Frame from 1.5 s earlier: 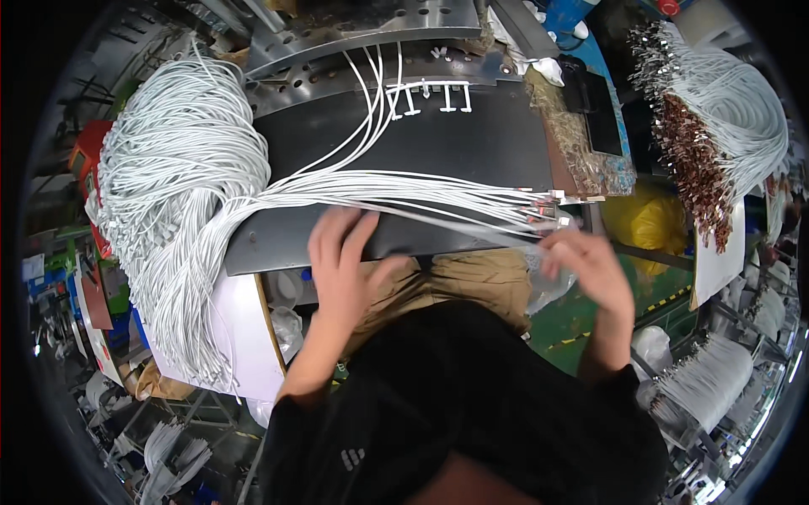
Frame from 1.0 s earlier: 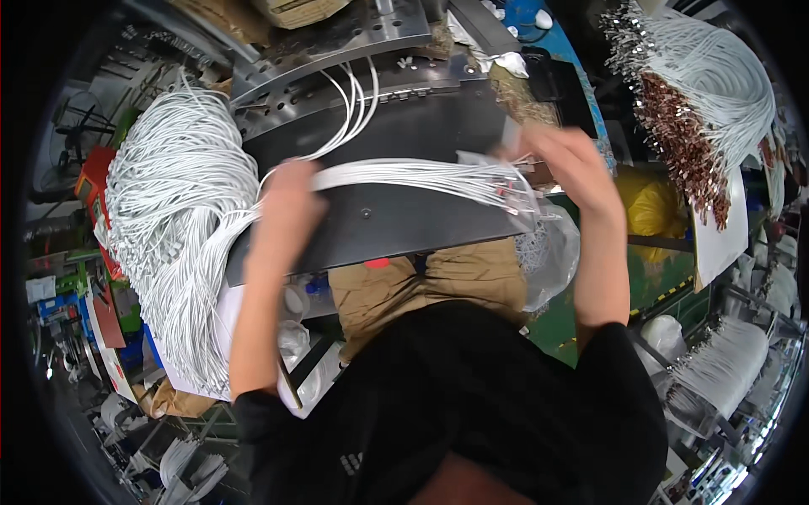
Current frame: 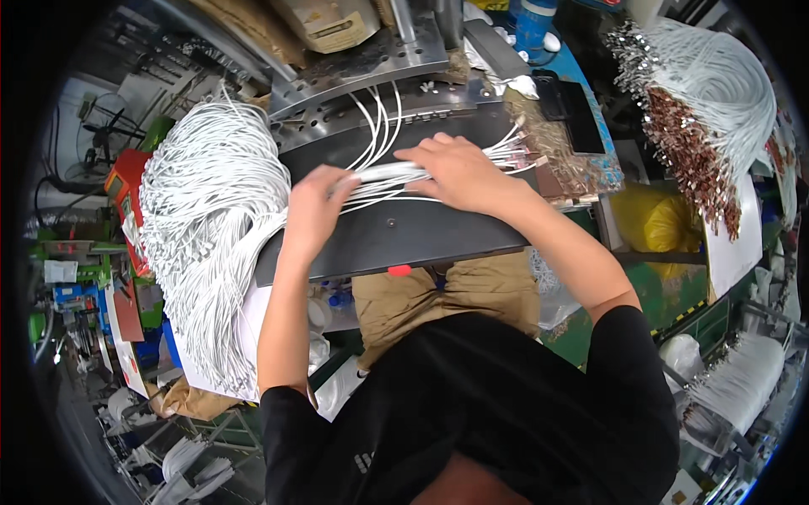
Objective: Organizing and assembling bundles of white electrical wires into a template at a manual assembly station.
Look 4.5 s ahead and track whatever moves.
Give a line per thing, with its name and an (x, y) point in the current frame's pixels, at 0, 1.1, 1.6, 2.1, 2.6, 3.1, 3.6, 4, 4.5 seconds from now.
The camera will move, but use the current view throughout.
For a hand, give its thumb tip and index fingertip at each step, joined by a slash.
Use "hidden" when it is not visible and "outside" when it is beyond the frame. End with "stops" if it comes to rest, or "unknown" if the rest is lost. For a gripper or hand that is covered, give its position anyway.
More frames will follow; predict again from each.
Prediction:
slotted metal template bar: (432, 115) (432, 115) (423, 115) (446, 109) (439, 112) (451, 121) (449, 127) (448, 130) (449, 142)
loose bundle of white wires: (392, 179) (386, 181) (459, 214) stops
set of four white wires: hidden (404, 275) (425, 208) (424, 210) (429, 209) (435, 203) (440, 205) (438, 207) (447, 213)
left hand: (352, 187)/(349, 181) (446, 211)/(458, 221) (417, 132)/(428, 131) (449, 151)/(454, 159) (444, 146)/(449, 155) (441, 140)/(448, 150) (440, 143)/(445, 155) (424, 144)/(426, 155) (417, 157)/(411, 164)
right hand: (426, 167)/(410, 150) (438, 157)/(422, 149) (448, 118)/(439, 91) (473, 118)/(460, 121) (467, 129)/(460, 123) (465, 141)/(463, 131) (466, 150)/(464, 138) (465, 153)/(466, 139) (469, 141)/(475, 127)

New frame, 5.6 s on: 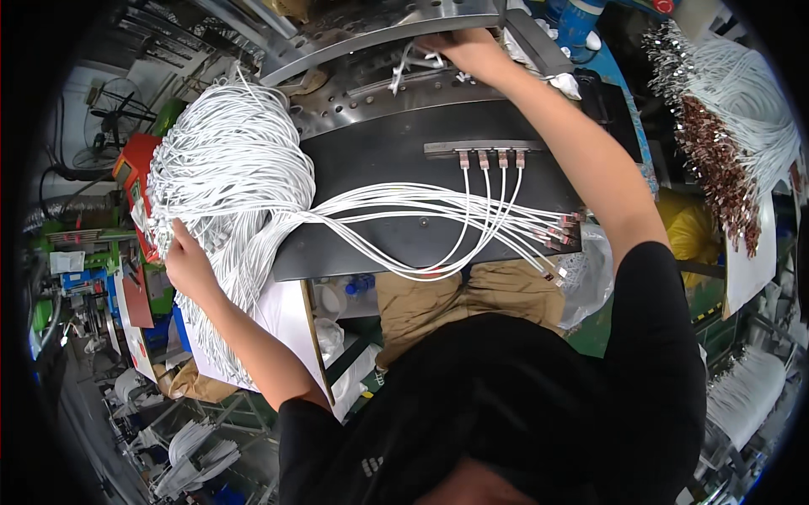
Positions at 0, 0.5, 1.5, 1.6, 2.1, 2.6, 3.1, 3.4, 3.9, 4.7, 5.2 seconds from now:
slotted metal template bar: (483, 146) (472, 140) hidden hidden hidden hidden (389, 38) (389, 38) hidden hidden hidden
slotted metal template bar: (411, 53) (488, 94) stops
white plastic runner: (415, 63) (492, 106) (492, 106) (492, 106) (492, 106) (492, 106) (492, 106) (492, 106) (492, 106) (492, 106) (517, 124)
loose bundle of white wires: (449, 202) (449, 202) (449, 202) (449, 202) (449, 202) (449, 202) (449, 202) (449, 202) (449, 202) (449, 202) (490, 194)
set of four white wires: (487, 221) (486, 177) (425, 136) (424, 135) (420, 131) (419, 132) (409, 125) stops
left hand: (175, 215)/(191, 239) (499, 209)/(492, 201) (379, 71)/(367, 45) (381, 69)/(368, 38) (382, 74)/(376, 44) (398, 59)/(386, 34) (405, 150)/(394, 124) (374, 285)/(388, 290) (368, 274)/(382, 272) (417, 281)/(435, 287) (475, 205)/(486, 180)
right hand: (424, 42)/(425, 27) (525, 142)/(521, 128) (404, 67)/(404, 41) (404, 68)/(403, 42) (410, 60)/(410, 33) (397, 57)/(407, 35) (504, 95)/(502, 71) (578, 263)/(572, 268) (557, 253)/(554, 258) (601, 244)/(595, 257) (552, 131)/(540, 116)

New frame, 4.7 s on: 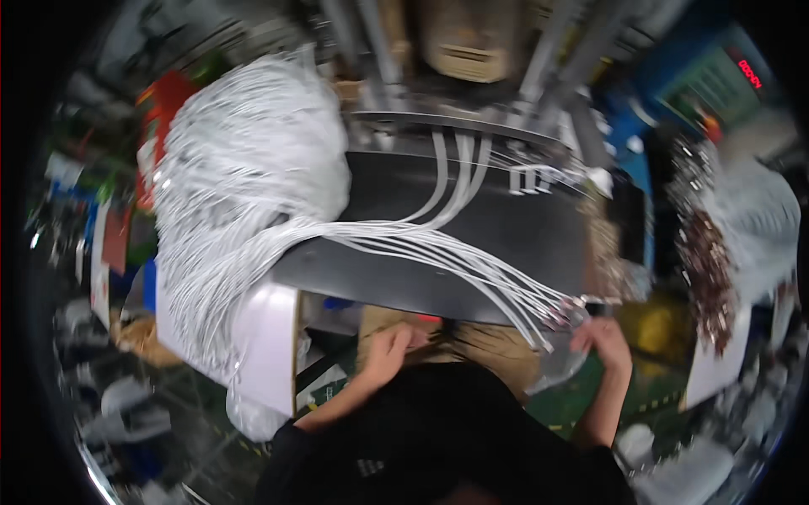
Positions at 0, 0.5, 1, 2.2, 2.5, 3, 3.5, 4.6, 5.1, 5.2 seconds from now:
slotted metal template bar: (518, 164) (518, 164) (518, 164) (518, 164) (518, 164) (518, 164) (514, 173) (506, 179) (504, 194) (509, 187)
white plastic runner: (538, 179) (556, 209) hidden hidden hidden hidden hidden hidden hidden hidden
loose bundle of white wires: (449, 255) (500, 258) (467, 195) (456, 256) (450, 251) (499, 287) stops
set of four white wires: hidden hidden hidden (468, 332) (451, 326) (473, 280) (476, 269) (487, 277) stops
left hand: (410, 321)/(423, 329) (486, 267)/(504, 246) (395, 202)/(383, 194) (510, 297)/(507, 314) (491, 285)/(497, 298) (497, 224)/(506, 230) (499, 202)/(502, 207) (519, 228)/(515, 237) (516, 232)/(504, 237) (517, 232)/(504, 237)
right hand: (583, 324)/(574, 334) (578, 221)/(572, 204) (575, 350)/(580, 344) (521, 264)/(511, 250) (518, 272)/(499, 247) (520, 253)/(514, 240) (543, 203)/(544, 184) (532, 206)/(522, 190) (523, 220)/(518, 200) (523, 218)/(517, 198)

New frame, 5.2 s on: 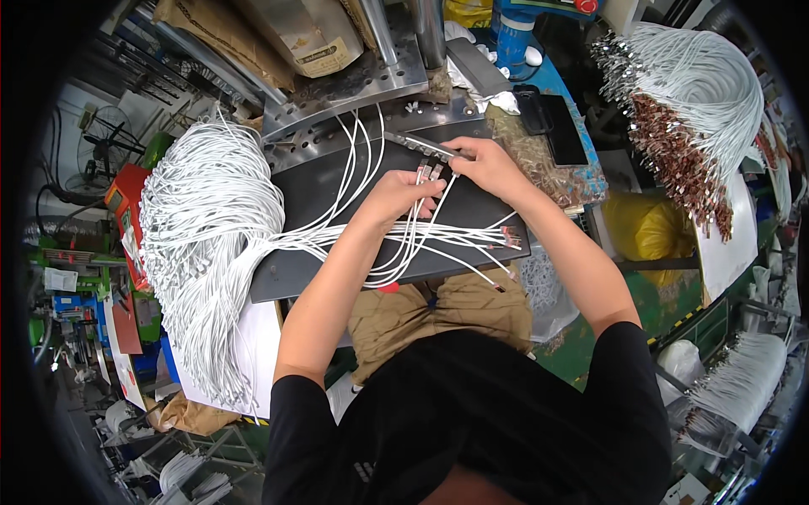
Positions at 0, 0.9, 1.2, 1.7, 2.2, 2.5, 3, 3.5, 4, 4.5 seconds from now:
slotted metal template bar: hidden hidden hidden (347, 82) (347, 82) (347, 82) (357, 100) (367, 117) (419, 125) (419, 125)
slotted metal template bar: (423, 146) (433, 148) (433, 154) (431, 157) (429, 161) (425, 173) (426, 179) (426, 179) (403, 163) hidden
white plastic runner: hidden hidden hidden hidden hidden hidden hidden (374, 129) (397, 145) (397, 145)
set of four white wires: (362, 162) (362, 162) (362, 162) (362, 162) (362, 162) (362, 162) (311, 131) (207, 236) hidden hidden
set of four white wires: (417, 230) (421, 224) (421, 224) (423, 228) (418, 228) (428, 236) (431, 234) (431, 234) (414, 204) (364, 129)
left hand: (444, 183)/(438, 193) (426, 181)/(429, 193) (424, 184)/(427, 191) (426, 186)/(428, 191) (411, 179)/(418, 195) (398, 185)/(394, 197) (351, 135)/(369, 144) (156, 230)/(166, 255) (434, 232)/(424, 224) (376, 117)/(367, 127)

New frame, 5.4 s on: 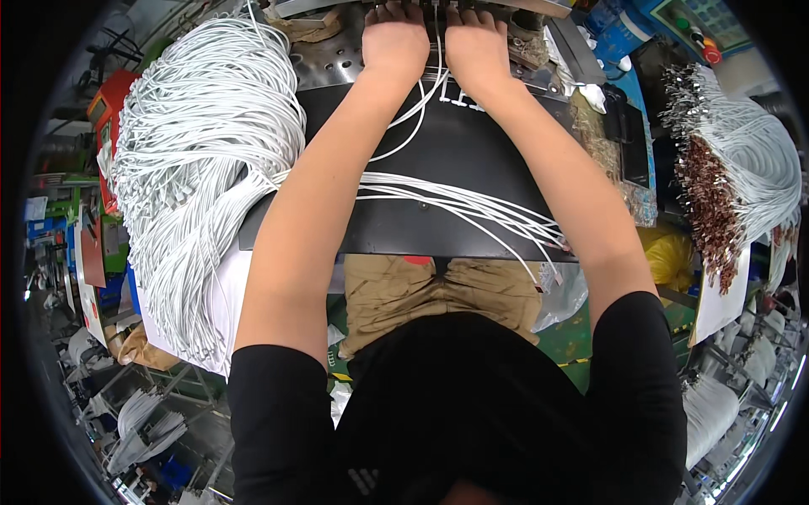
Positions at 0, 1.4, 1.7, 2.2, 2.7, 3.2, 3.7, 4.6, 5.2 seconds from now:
loose bundle of white wires: (449, 199) (449, 199) (449, 199) (414, 183) (439, 147) (460, 143) (463, 159) (445, 169) (500, 217)
set of four white wires: hidden hidden hidden hidden hidden hidden hidden (427, 269) (442, 187)
left hand: (409, 23)/outside (336, 244)/(359, 250) (385, 253)/(406, 264) (521, 217)/(532, 192) (328, 145)/(324, 141) (412, 152)/(407, 153) (431, 139)/(408, 140) (476, 234)/(478, 246) (469, 115)/(476, 113)
right hand: (446, 31)/(452, 6) (533, 254)/(526, 256) (565, 253)/(559, 264) (475, 104)/(477, 74) (575, 286)/(573, 289) (522, 174)/(521, 141) (506, 166)/(501, 146) (496, 173)/(474, 168) (512, 92)/(506, 68)

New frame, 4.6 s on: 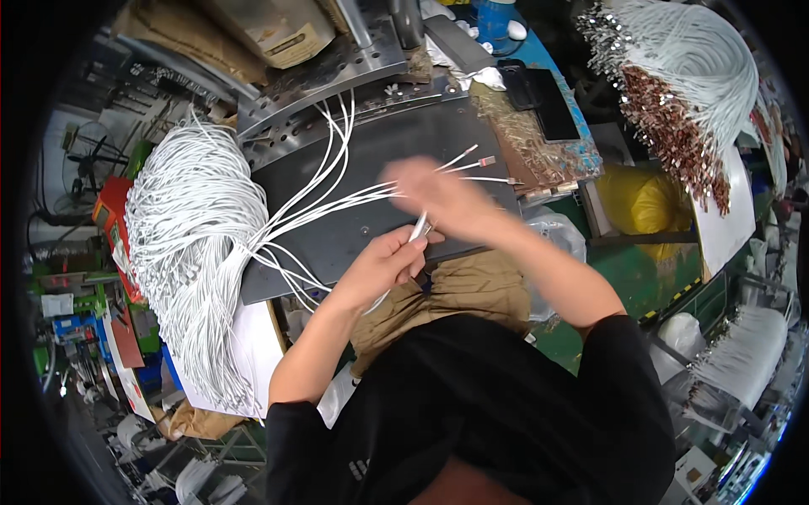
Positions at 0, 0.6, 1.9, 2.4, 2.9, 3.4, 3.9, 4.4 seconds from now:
slotted metal template bar: (407, 104) (392, 104) (392, 124) (395, 132) (405, 125) (411, 126) (410, 132) (409, 135)
loose bundle of white wires: (367, 198) (425, 221) stops
set of four white wires: (386, 284) (387, 213) (395, 216) (391, 215) (393, 213) (395, 214) (395, 215) (399, 219)
left hand: (419, 242)/(427, 253) (387, 144)/(397, 140) (420, 151)/(426, 161) (412, 156)/(419, 164) (400, 147)/(408, 154) (406, 159)/(412, 167) (391, 154)/(399, 165) (390, 155)/(401, 168)
right hand: (407, 186)/(395, 188) (415, 110)/(402, 92) (429, 124)/(419, 126) (424, 146)/(420, 136) (423, 142)/(426, 131) (428, 150)/(433, 135) (429, 146)/(431, 134) (432, 154)/(431, 141)

